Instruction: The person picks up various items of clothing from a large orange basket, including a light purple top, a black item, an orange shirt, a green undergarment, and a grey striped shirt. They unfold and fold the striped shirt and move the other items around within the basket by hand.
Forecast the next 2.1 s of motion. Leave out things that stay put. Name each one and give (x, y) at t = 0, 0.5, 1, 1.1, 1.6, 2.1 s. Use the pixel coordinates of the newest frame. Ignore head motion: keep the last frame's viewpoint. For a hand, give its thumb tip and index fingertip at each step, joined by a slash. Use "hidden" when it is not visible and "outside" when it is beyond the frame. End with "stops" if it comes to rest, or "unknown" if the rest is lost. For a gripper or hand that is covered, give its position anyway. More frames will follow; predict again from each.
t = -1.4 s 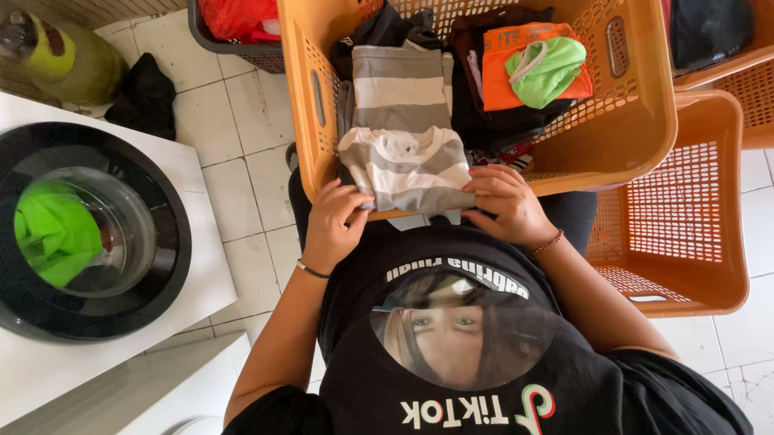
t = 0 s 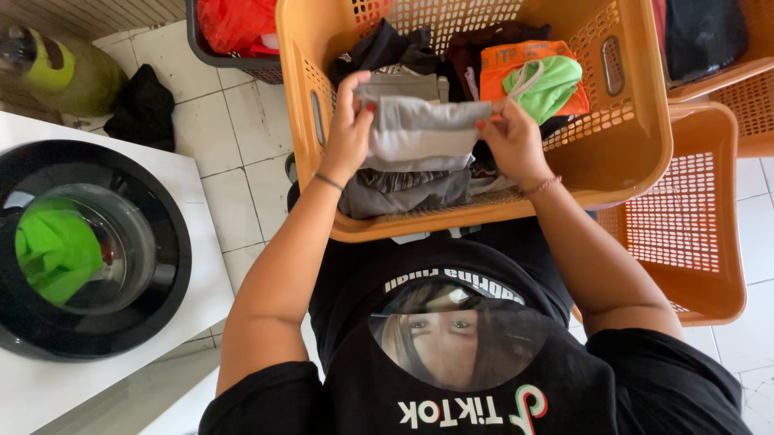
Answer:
grey and white striped shirt: (418, 124) (405, 91) (411, 91) (410, 91) (410, 91) (407, 154)
left hand: (371, 106)/(366, 76) (391, 97)/(357, 76) (372, 101)/(371, 97) (365, 104)/(360, 94) (360, 72)/(342, 69) (338, 150)/(380, 131)
right hand: (481, 125)/(484, 119) (420, 127)/(421, 74) (414, 166)/(400, 106) (416, 161)/(398, 111) (434, 130)/(411, 101) (414, 208)/(394, 161)

